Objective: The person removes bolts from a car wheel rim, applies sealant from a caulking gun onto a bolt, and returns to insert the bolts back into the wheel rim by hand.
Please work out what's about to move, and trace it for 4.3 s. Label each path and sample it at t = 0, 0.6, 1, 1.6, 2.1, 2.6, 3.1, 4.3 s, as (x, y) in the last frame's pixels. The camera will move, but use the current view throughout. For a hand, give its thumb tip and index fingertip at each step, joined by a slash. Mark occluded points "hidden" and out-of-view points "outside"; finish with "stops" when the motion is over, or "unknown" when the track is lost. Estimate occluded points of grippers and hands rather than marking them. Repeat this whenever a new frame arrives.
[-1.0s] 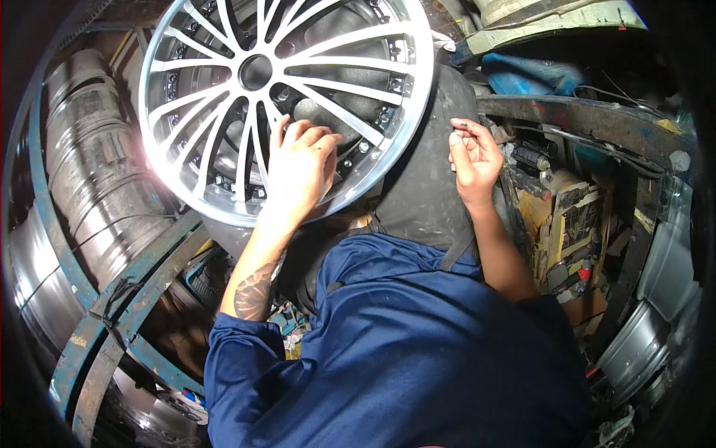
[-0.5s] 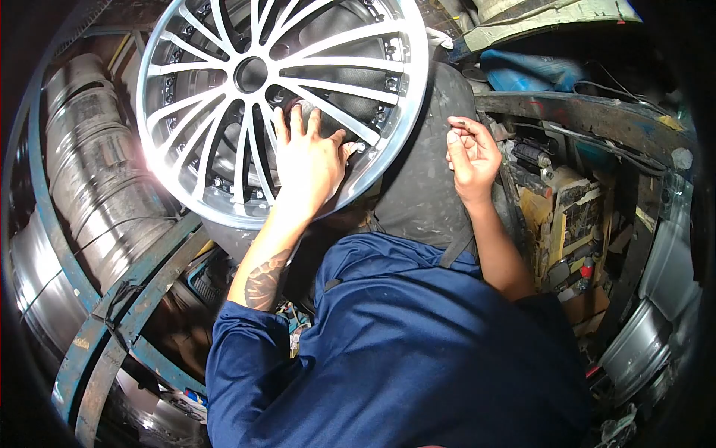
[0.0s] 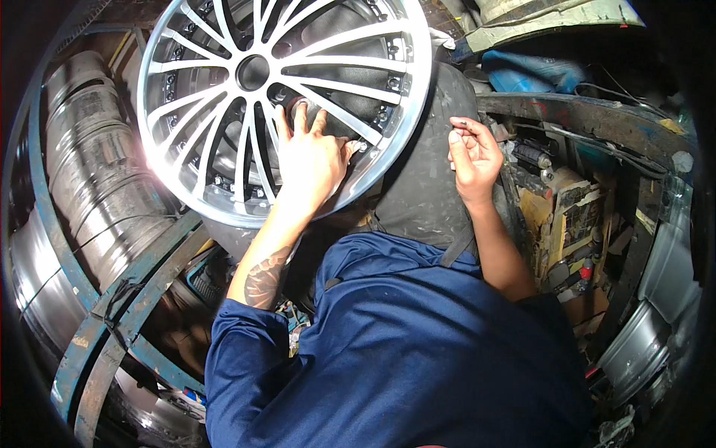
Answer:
left hand: (358, 146)/(344, 137) (322, 145)/(321, 136) (332, 165)/(363, 147) (323, 164)/(347, 145) (189, 260)/(195, 256) (227, 236)/(232, 240) stops
right hand: (452, 136)/(454, 120) (453, 135)/(453, 121) (454, 135)/(454, 122) (454, 135)/(453, 122) (447, 138)/(457, 134) (362, 213)/(357, 182) (364, 208)/(343, 163) unknown

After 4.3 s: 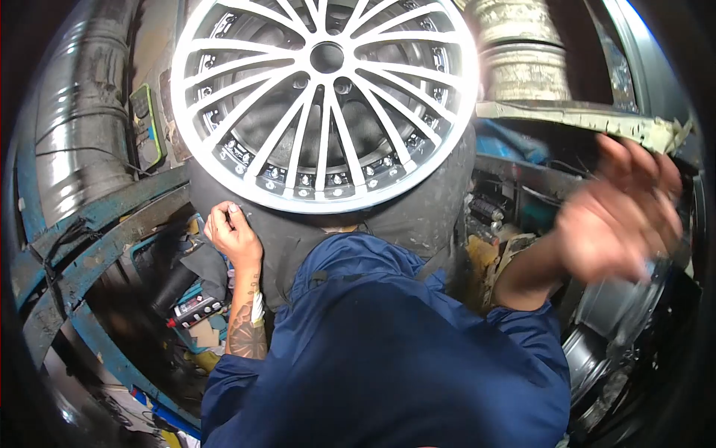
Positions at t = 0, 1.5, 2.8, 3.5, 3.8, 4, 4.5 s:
left hand: (234, 205)/(234, 208) (227, 214)/(228, 207) (369, 165)/(397, 157) (340, 165)/(330, 159) (383, 250)/(376, 250) (385, 248)/(374, 257) (427, 253)/(456, 242)

